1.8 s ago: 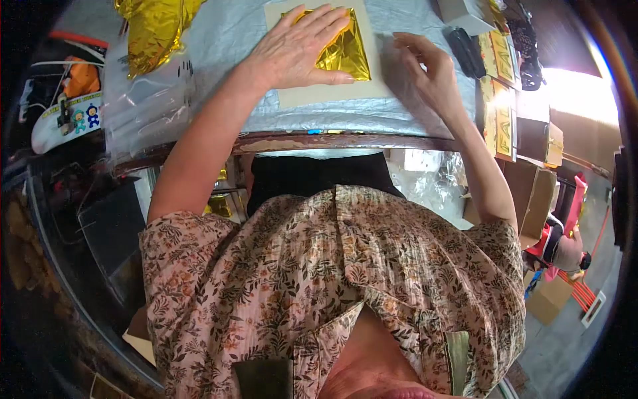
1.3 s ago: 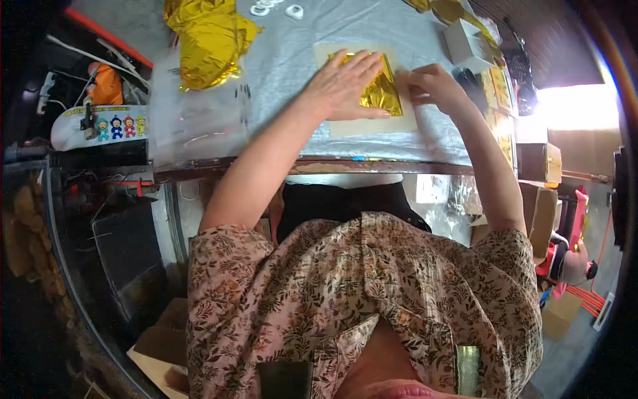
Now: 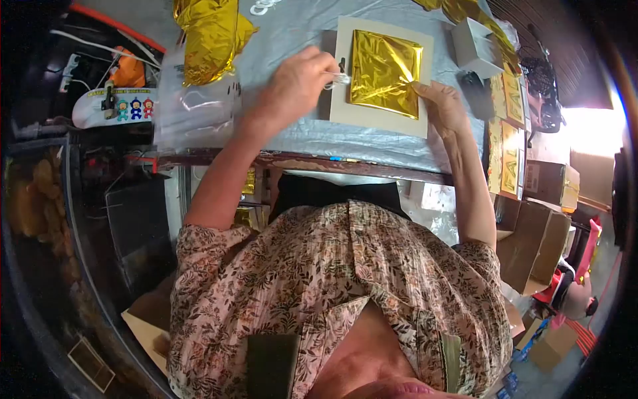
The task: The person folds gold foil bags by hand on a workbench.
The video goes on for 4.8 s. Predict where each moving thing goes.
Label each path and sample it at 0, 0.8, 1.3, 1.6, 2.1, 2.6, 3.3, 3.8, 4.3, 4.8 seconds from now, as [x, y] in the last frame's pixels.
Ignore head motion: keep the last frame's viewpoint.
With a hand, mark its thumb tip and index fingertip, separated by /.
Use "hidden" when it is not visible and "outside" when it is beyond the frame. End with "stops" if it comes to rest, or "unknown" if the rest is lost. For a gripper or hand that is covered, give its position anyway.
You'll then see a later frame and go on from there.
folded gold foil sheet: [385, 74] [386, 92] [380, 107] [370, 109] [372, 110] [374, 107] [400, 103] [417, 107] [424, 127] [419, 122]
cardboard backing card with hang slot: [382, 76] [381, 95] [373, 108] [366, 110] [365, 111] [368, 109] [393, 105] [411, 108] [419, 128] [418, 129]
small coil of white string: [340, 79] [345, 99] [339, 123] [331, 123] [333, 123] hidden hidden hidden hidden hidden
clear plastic bag with printed warning: [197, 105] [197, 105] [197, 105] [197, 105] [197, 105] [197, 105] [202, 109] [217, 101] [308, 89] [313, 87]
left hand: [331, 72]/[332, 71] [321, 108]/[302, 59] [321, 98]/[332, 76] [333, 97]/[336, 81] [333, 91]/[336, 90] [335, 115]/[337, 112] [204, 99]/[203, 97] [253, 39]/[255, 44] [340, 100]/[320, 77] [347, 104]/[328, 83]
right hand: [416, 86]/[407, 84] [419, 109]/[406, 104] [413, 119]/[400, 115] [405, 120]/[394, 116] [402, 122]/[392, 116] [405, 120]/[396, 119] [425, 119]/[417, 115] [440, 124]/[431, 121] [452, 137]/[445, 135] [447, 129]/[442, 131]

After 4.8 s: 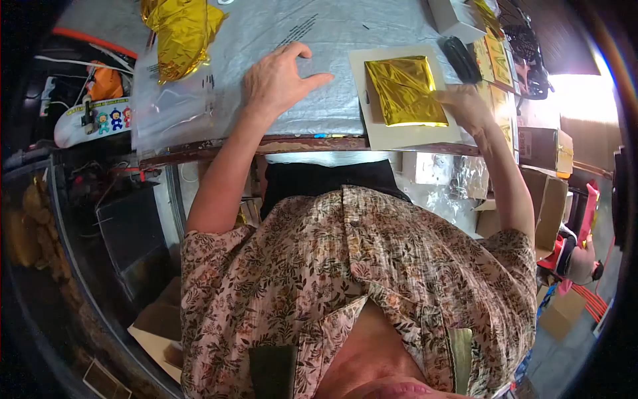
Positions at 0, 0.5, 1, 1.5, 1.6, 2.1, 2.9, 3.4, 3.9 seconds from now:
folded gold foil sheet: [405, 91] [390, 76] [409, 94] [401, 79] [401, 73] [400, 71] [391, 71] [378, 72] [368, 68]
cardboard backing card with hang slot: [405, 98] [387, 81] [406, 99] [400, 86] [399, 80] [397, 77] [390, 75] [375, 77] [366, 73]
clear plastic bag with printed warning: [289, 66] [287, 67] [293, 66] [292, 66] [295, 68] [305, 72] [307, 74] [299, 73] [287, 76]
left hand: [326, 78]/[305, 60] [323, 74]/[303, 61] [323, 73]/[309, 66] [326, 75]/[316, 73] [329, 78]/[317, 78] [344, 83]/[331, 87] [359, 86]/[343, 92] [350, 86]/[333, 93] [335, 91]/[325, 94]
right hand: [434, 95]/[429, 98] [421, 82]/[417, 83] [438, 99]/[434, 100] [431, 90]/[427, 88] [429, 85]/[426, 85] [428, 82]/[426, 85] [417, 80]/[414, 84] [407, 83]/[405, 83] [395, 71]/[397, 77]

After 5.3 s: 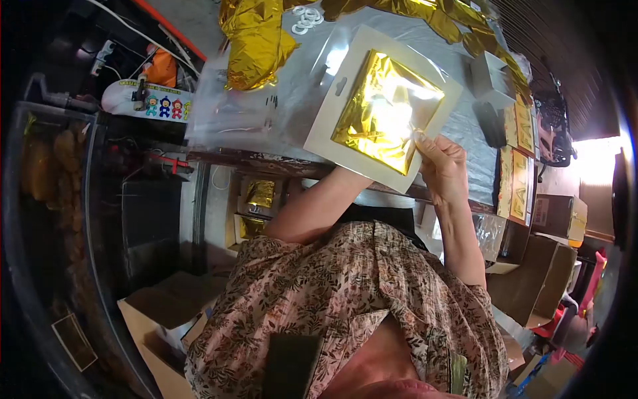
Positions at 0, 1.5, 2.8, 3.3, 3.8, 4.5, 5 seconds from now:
folded gold foil sheet: [387, 112] [399, 109] [410, 130] [391, 128] [387, 123] [405, 134] [414, 109]
cardboard backing card with hang slot: [383, 110] [395, 107] [405, 130] [386, 127] [384, 123] [405, 134] [413, 111]
clear plastic bag with printed warning: [379, 102] [398, 106] [407, 130] [388, 126] [385, 123] [408, 131] [413, 107]
left hand: [385, 98]/[413, 93] [336, 82]/[350, 88] [370, 137]/[372, 84] [382, 126]/[408, 119] [396, 126]/[417, 116] [411, 85]/[410, 67] [388, 59]/[392, 64]
right hand: [420, 136]/[409, 134] [430, 134]/[430, 143] [440, 149]/[432, 146] [423, 148]/[416, 144] [417, 143]/[411, 141] [433, 121]/[432, 122] [463, 96]/[450, 92]

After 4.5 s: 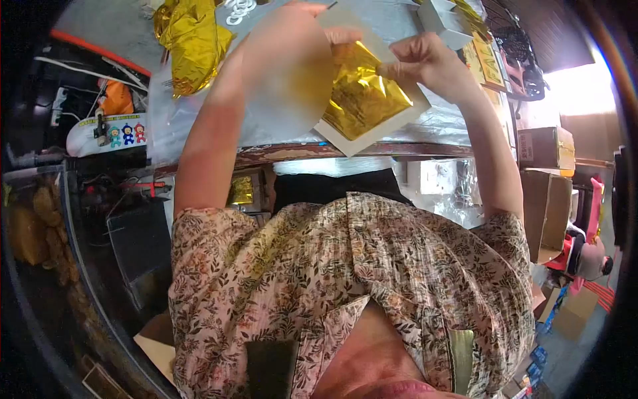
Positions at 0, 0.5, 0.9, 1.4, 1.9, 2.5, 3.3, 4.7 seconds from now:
folded gold foil sheet: [357, 90] [363, 65] [358, 73] [358, 67] [346, 62] [345, 62] [346, 64] [355, 71]
cardboard backing card with hang slot: [357, 90] [362, 67] [357, 75] [357, 69] [345, 63] [343, 63] [344, 64] [353, 69]
clear plastic bag with printed warning: [359, 86] [362, 63] [357, 71] [357, 66] [345, 59] [343, 59] [345, 60] [354, 66]
left hand: [349, 38]/[347, 23] [323, 21]/[330, 26] [309, 26]/[325, 35] [301, 35]/[315, 36] [294, 29]/[312, 27] [294, 22]/[318, 28] [295, 18]/[320, 29] [329, 52]/[330, 32]
right hand: [382, 69]/[382, 72] [411, 40]/[398, 39] [400, 43]/[395, 46] [408, 40]/[399, 49] [456, 19]/[457, 19] outside outside outside

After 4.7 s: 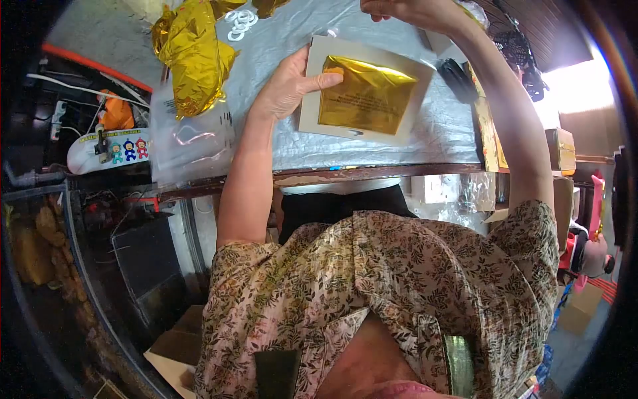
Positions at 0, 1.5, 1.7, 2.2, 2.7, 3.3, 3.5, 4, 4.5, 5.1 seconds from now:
folded gold foil sheet: [366, 96] [367, 100] [372, 102] [374, 105] [367, 82] [379, 84] [367, 104] [370, 109] [376, 109] [373, 113]
cardboard backing card with hang slot: [364, 93] [365, 98] [370, 100] [371, 102] [362, 80] [376, 80] [365, 102] [370, 105] [373, 105] [369, 109]
clear plastic bag with printed warning: [365, 90] [365, 96] [369, 98] [370, 100] [362, 78] [377, 77] [366, 98] [370, 101] [373, 101] [369, 106]
left hand: [340, 76]/[339, 53] [344, 77]/[325, 27] [330, 61]/[315, 31] [330, 59]/[327, 37] [317, 53]/[322, 40] [336, 70]/[339, 58] [328, 55]/[331, 46] [341, 51]/[346, 53] [343, 49]/[350, 48] [348, 53]/[352, 48]
right hand: [373, 4]/[372, 5] [337, 44]/[337, 40] [341, 50]/[337, 47] [340, 48]/[345, 46] [415, 51]/[413, 42] [426, 68]/[415, 64] [417, 81]/[405, 80] [415, 57]/[409, 56] [371, 50]/[360, 33] [354, 48]/[365, 47]

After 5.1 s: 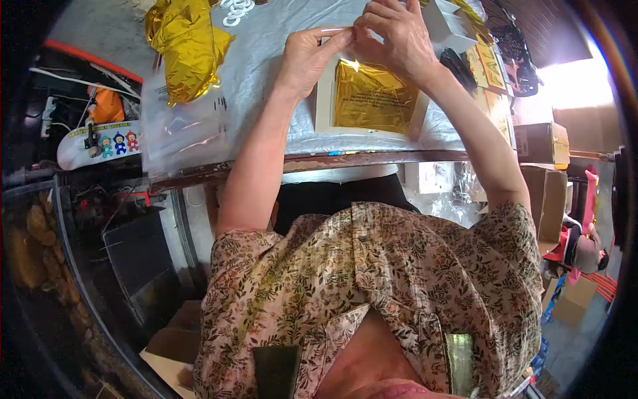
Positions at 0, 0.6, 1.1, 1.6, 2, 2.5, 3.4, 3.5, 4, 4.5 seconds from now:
folded gold foil sheet: [375, 97] [351, 81] [359, 87] [354, 85] stops
cardboard backing card with hang slot: [371, 93] [351, 81] [358, 88] [352, 84] stops
clear plastic bag with printed warning: [371, 90] [351, 78] [358, 86] [352, 82] [350, 84] stops
left hand: [350, 36]/[353, 32] [311, 30]/[315, 27] [324, 64]/[327, 57] [322, 64]/[323, 58] [315, 57]/[299, 39] [312, 52]/[308, 44] [315, 53]/[321, 42] [316, 51]/[325, 45] [291, 67]/[319, 55] [289, 68]/[320, 53]
right hand: [357, 31]/[369, 30] [552, 123]/[552, 108] [526, 158]/[528, 141] [376, 71]/[375, 63] [375, 61]/[383, 36] [375, 65]/[381, 31] [382, 55]/[383, 50] [382, 57]/[381, 51] [388, 68]/[379, 53] [350, 72]/[351, 46]

